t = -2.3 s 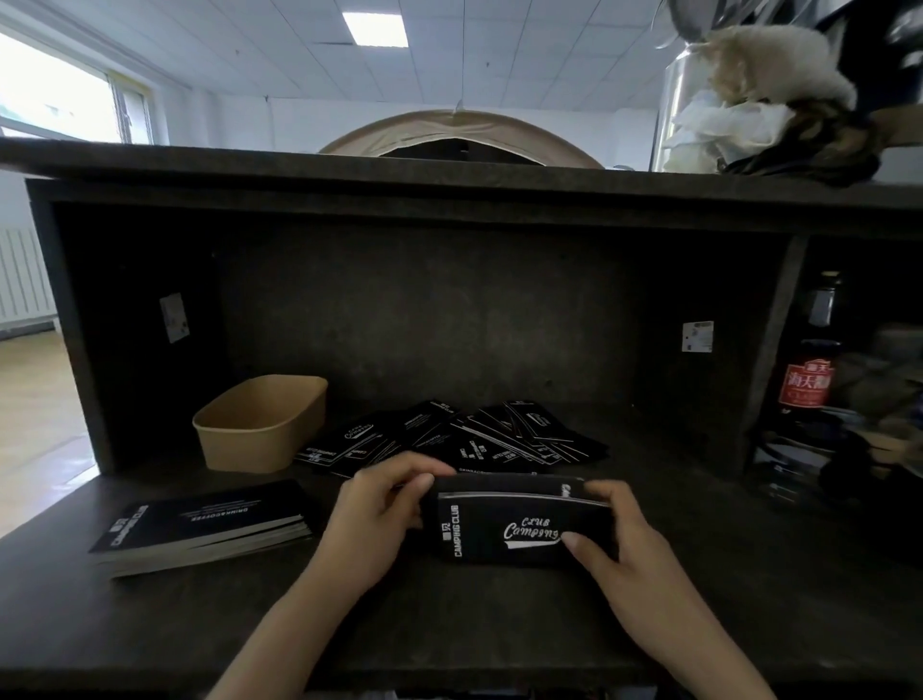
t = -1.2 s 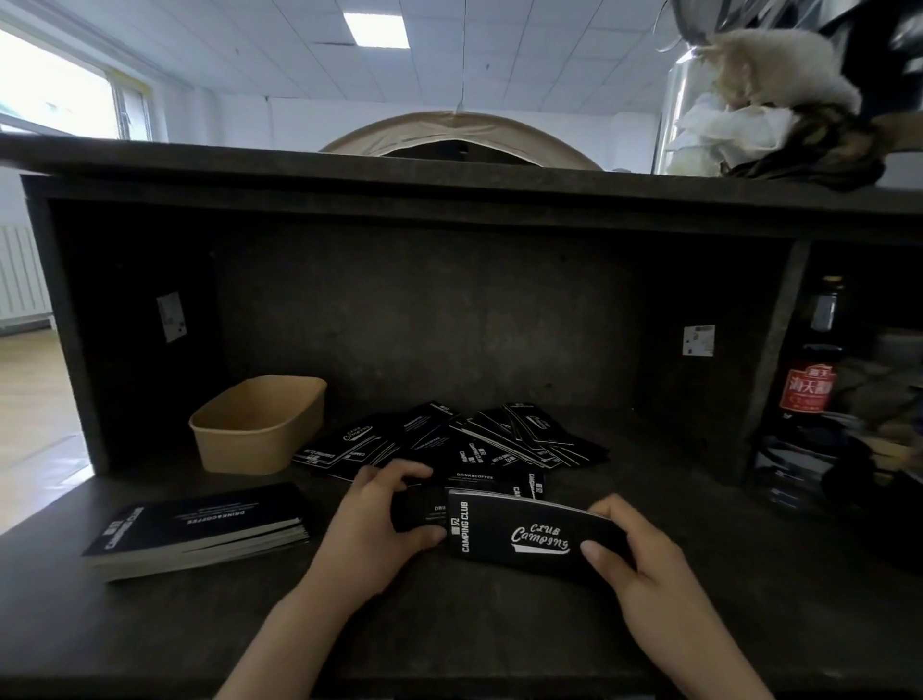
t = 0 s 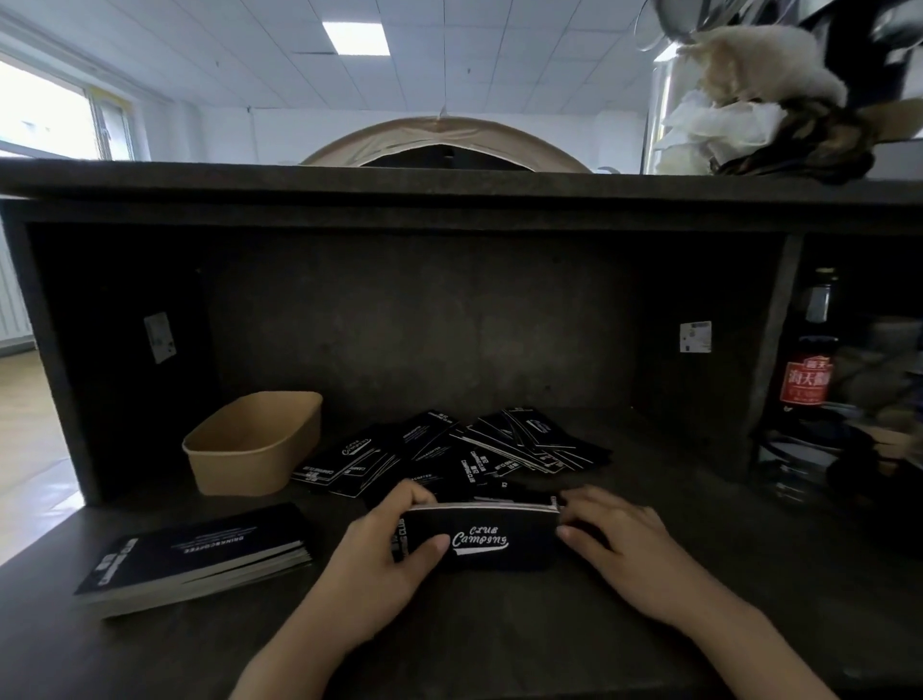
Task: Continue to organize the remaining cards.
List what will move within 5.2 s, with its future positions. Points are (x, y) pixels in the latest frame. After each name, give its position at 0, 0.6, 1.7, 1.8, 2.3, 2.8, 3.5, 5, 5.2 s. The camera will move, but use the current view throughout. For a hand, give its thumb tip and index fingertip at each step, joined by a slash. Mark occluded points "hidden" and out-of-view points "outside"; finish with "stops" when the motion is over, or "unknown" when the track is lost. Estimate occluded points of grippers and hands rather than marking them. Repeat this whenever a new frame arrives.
bundle of black cards: (476, 535) (497, 538) (223, 471) (217, 507) (233, 538) (190, 534) stops
small bundle of black cards: hidden hidden hidden hidden hidden hidden (462, 493) (477, 503) (478, 503)
left hand: (447, 530)/(442, 517) (461, 549)/(464, 464) (122, 496)/(150, 455) (127, 528)/(153, 485) (152, 576)/(188, 526) (345, 474)/(345, 436) (466, 521)/(456, 470) (421, 492)/(428, 467) (421, 490)/(433, 466)
right hand: (552, 523)/(542, 521) (595, 509)/(571, 499) (257, 479)/(268, 468) (245, 509)/(259, 491) (253, 567)/(247, 518) (472, 509)/(471, 434) (550, 552)/(550, 508) (543, 538)/(554, 510) (544, 528)/(553, 521)

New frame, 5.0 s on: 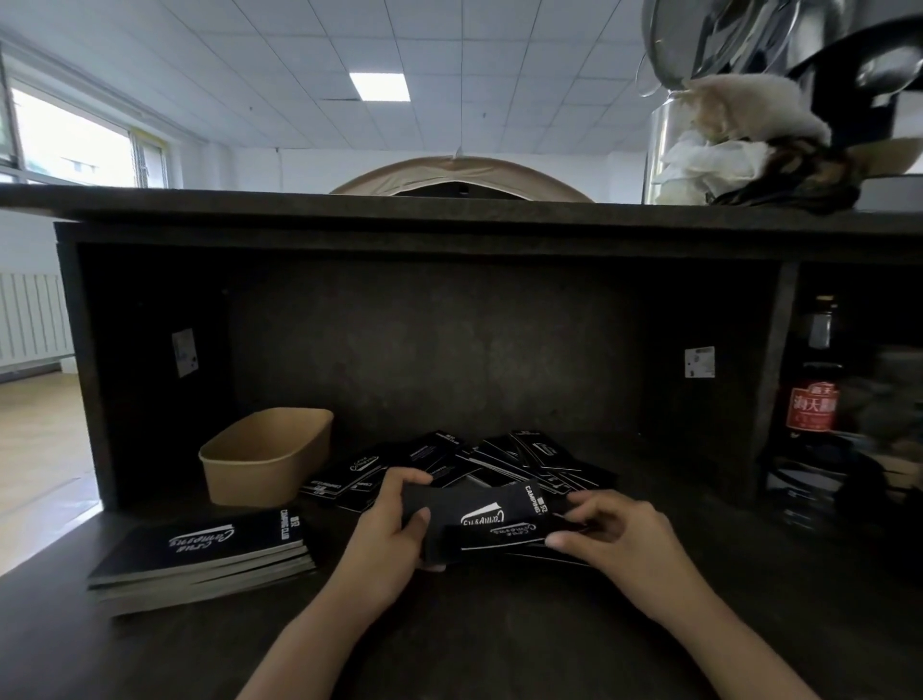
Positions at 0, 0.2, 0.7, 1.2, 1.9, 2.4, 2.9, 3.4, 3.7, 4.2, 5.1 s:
small bundle of black cards: (479, 517) (480, 517) (513, 528) (445, 499) (447, 500) (420, 475) (460, 509) (415, 501) (408, 491) (516, 527) (448, 513)
black card with script logo: hidden hidden hidden (530, 538) (526, 551) (545, 529) (554, 523) hidden hidden hidden hidden
black card with small print: hidden hidden hidden hidden hidden hidden hidden (515, 538) (528, 515) (523, 527) hidden
left hand: (425, 505)/(433, 480) (425, 503)/(437, 479) (474, 544)/(485, 495) (412, 499)/(426, 484) (409, 499)/(422, 483) (383, 482)/(389, 460) (410, 502)/(424, 487) (375, 495)/(385, 478) (369, 489)/(379, 470) (458, 497)/(468, 501) (391, 503)/(404, 502)
right hand: (543, 551)/(556, 527) (545, 543)/(554, 538) (562, 528)/(571, 460) (552, 542)/(563, 492) (537, 572)/(566, 537) (566, 550)/(569, 507) (591, 516)/(586, 512) (547, 549)/(543, 535) (578, 541)/(559, 505) (568, 533)/(570, 527) (476, 506)/(470, 518)

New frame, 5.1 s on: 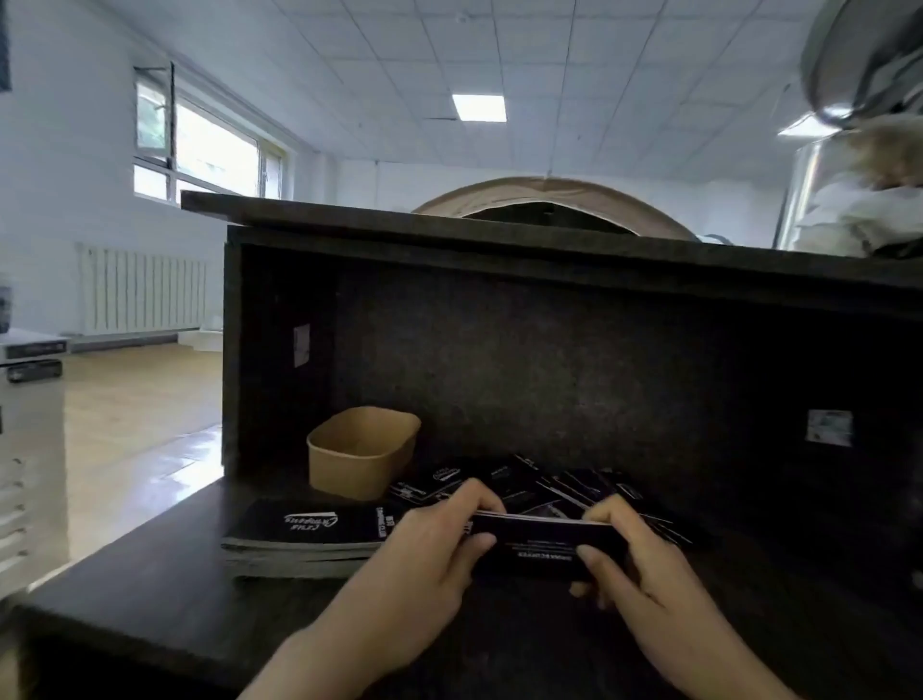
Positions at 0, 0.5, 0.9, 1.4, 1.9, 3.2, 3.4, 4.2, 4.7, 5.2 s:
small bundle of black cards: (545, 546) (327, 494) (329, 525) (305, 515) stops
thick bundle of black cards: hidden hidden hidden hidden hidden hidden (637, 572) (600, 581) (587, 583) (594, 598)
fanned pile of black cards: (606, 494) (606, 494) (606, 494) (606, 494) (601, 494) (672, 607) (764, 658) stops
left hand: (494, 525)/(509, 527) (273, 469)/(280, 454) (281, 494)/(289, 499) (460, 511)/(470, 504) (534, 541)/(546, 525) (565, 583)/(572, 544) (561, 577)/(558, 531) (555, 560)/(572, 524) (544, 567)/(569, 527) (560, 592)/(573, 523)
right hand: (577, 544)/(574, 557) (362, 478)/(364, 469) (365, 496)/(370, 508) (561, 525)/(588, 493) (594, 520)/(626, 479) (689, 615)/(675, 596) (718, 600)/(705, 593) (714, 581)/(690, 560) (688, 607)/(673, 589) (762, 578)/(755, 561)

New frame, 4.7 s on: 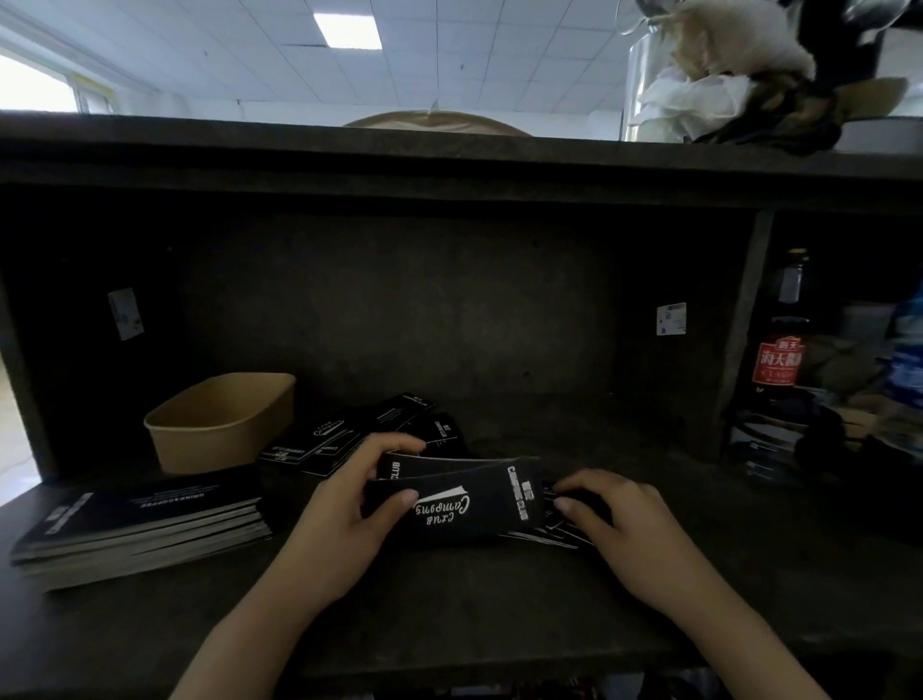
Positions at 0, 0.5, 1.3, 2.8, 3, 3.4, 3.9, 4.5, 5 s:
thick bundle of black cards: (456, 499) (462, 512) (441, 500) (473, 522) (468, 517) (460, 515) (465, 529) stops
left hand: (415, 495)/(432, 451) (431, 514)/(437, 446) (406, 493)/(417, 464) (440, 523)/(462, 491) (442, 521)/(456, 499) (436, 515)/(441, 495) (442, 524)/(446, 509) (435, 519)/(446, 497) (438, 532)/(443, 418)
right hand: (553, 499)/(541, 486) (610, 458)/(601, 444) (523, 534)/(533, 477) (562, 495)/(529, 496) (582, 470)/(567, 438) (550, 507)/(547, 484) (579, 511)/(572, 447) (598, 466)/(592, 443) (568, 483)/(544, 499)

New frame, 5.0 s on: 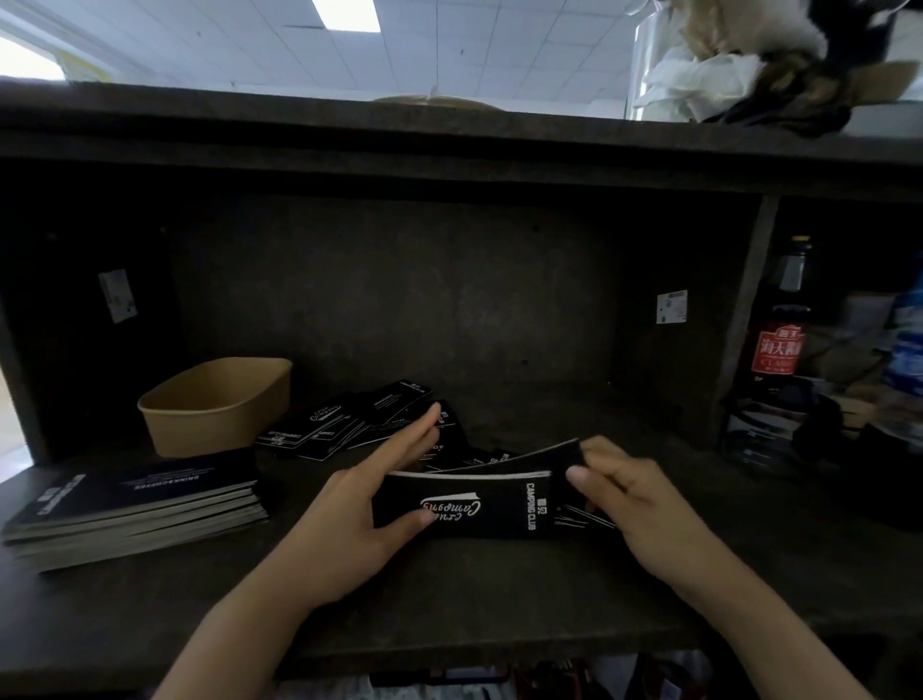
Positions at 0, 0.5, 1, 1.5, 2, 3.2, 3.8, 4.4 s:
thick bundle of black cards: (464, 505) (444, 492) (456, 504) (462, 512) (468, 509) (460, 502) (454, 501) (435, 476)
left hand: (436, 516)/(441, 402) (419, 496)/(437, 459) (434, 500)/(436, 484) (438, 505)/(444, 479) (441, 509)/(443, 400) (437, 504)/(436, 404) (425, 493)/(434, 466) (399, 465)/(405, 453)
right hand: (566, 469)/(542, 484) (556, 503)/(556, 472) (588, 467)/(563, 468) (589, 474)/(568, 467) (568, 479)/(548, 475) (608, 448)/(582, 439) (542, 504)/(538, 458) (517, 515)/(504, 451)

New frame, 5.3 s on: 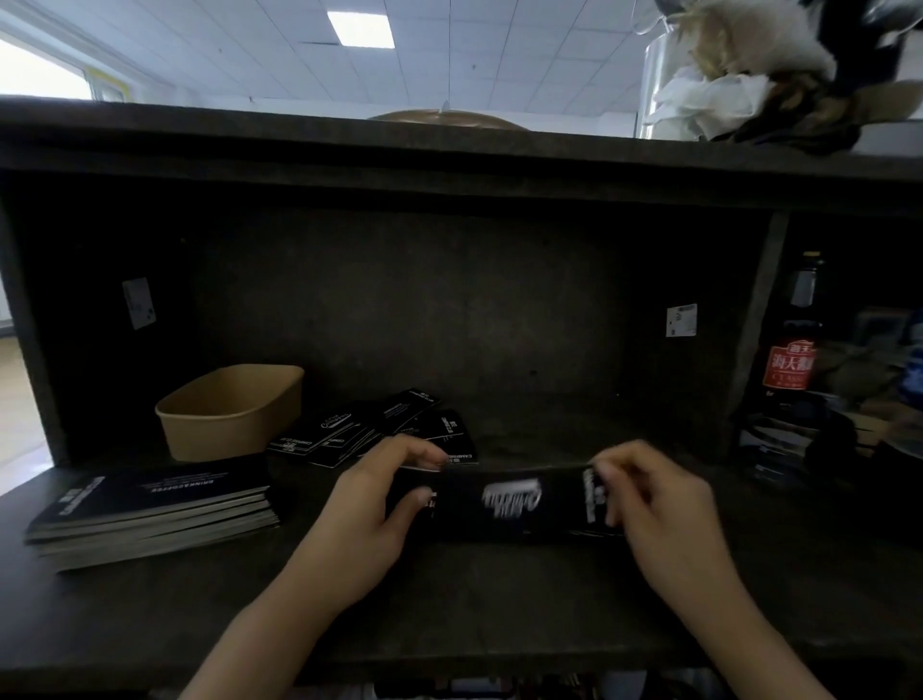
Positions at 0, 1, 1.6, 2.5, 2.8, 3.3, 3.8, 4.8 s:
thick bundle of black cards: (498, 501) (435, 487) (449, 498) (456, 499) (454, 499) (473, 500) (443, 483) (450, 500)
left hand: (430, 481)/(450, 452) (403, 480)/(421, 459) (418, 467)/(439, 465) (425, 494)/(437, 463) (415, 486)/(430, 463) (449, 486)/(459, 471) (419, 471)/(431, 456) (416, 472)/(432, 468)
right hand: (600, 465)/(587, 476) (553, 513)/(560, 469) (630, 454)/(618, 446) (549, 501)/(545, 480) (622, 465)/(607, 456) (534, 522)/(544, 460) (537, 510)/(547, 474) (589, 472)/(578, 481)

